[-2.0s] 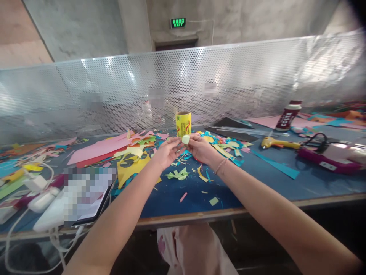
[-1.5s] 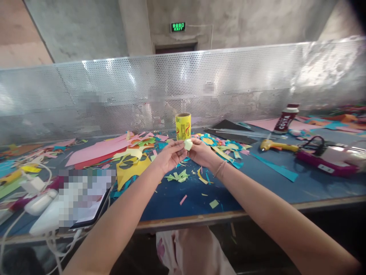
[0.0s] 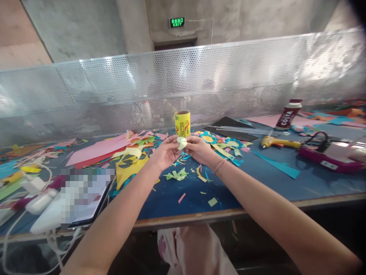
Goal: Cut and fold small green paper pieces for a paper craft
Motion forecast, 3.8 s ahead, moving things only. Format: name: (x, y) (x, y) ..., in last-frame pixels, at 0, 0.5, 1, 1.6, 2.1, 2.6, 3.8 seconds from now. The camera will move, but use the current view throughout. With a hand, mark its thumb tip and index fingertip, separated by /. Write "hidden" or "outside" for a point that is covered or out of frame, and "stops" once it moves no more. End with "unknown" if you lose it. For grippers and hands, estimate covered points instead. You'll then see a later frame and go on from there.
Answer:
small pale green paper piece: (182, 143) (181, 144) (184, 138) (188, 137) (185, 139) (182, 138) (185, 136)
left hand: (180, 144)/(177, 136) (180, 144)/(175, 138) (181, 141)/(178, 139) (184, 144)/(186, 137) (185, 142)/(184, 139) (183, 139)/(181, 137) (184, 139)/(183, 135)

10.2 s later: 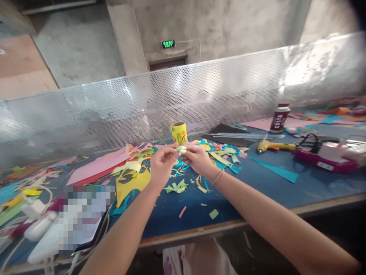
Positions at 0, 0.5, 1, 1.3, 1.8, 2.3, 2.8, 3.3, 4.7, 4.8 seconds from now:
small pale green paper piece: (181, 150) (183, 152) (180, 153) (179, 153) (178, 154) (176, 159) (181, 155) (184, 160) (187, 161) (186, 163)
left hand: (179, 154)/(178, 152) (185, 158)/(177, 148) (184, 157)/(176, 144) (181, 154)/(175, 143) (176, 150)/(173, 142) (176, 150)/(174, 140) (177, 152)/(176, 148) (181, 156)/(178, 157) (185, 163)/(185, 157) (186, 164)/(186, 160)
right hand: (181, 151)/(181, 153) (184, 154)/(184, 156) (181, 157)/(180, 156) (181, 157)/(179, 157) (181, 156)/(180, 157) (179, 159)/(178, 158) (183, 155)/(181, 155) (182, 161)/(182, 162) (185, 162)/(182, 160) (185, 163)/(184, 162)

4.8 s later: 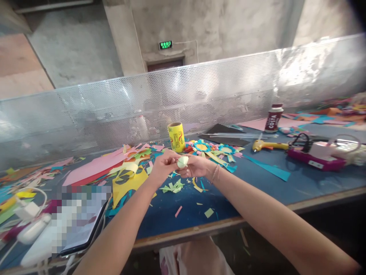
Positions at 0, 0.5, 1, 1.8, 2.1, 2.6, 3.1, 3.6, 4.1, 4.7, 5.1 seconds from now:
small pale green paper piece: (182, 162) (177, 158) (170, 150) (171, 151) (172, 150) (172, 148) (171, 147) (170, 149) stops
left hand: (182, 164)/(182, 159) (179, 160)/(176, 159) (171, 152)/(169, 151) (173, 152)/(171, 150) (175, 153)/(171, 148) (173, 152)/(168, 146) (168, 149)/(167, 147) (171, 149)/(170, 150) stops
right hand: (181, 162)/(180, 162) (177, 162)/(178, 162) (175, 155)/(172, 151) (177, 153)/(172, 153) (180, 152)/(173, 151) (181, 150)/(176, 149) (181, 150)/(175, 149) (180, 151)/(173, 152) (178, 152)/(173, 151) stops

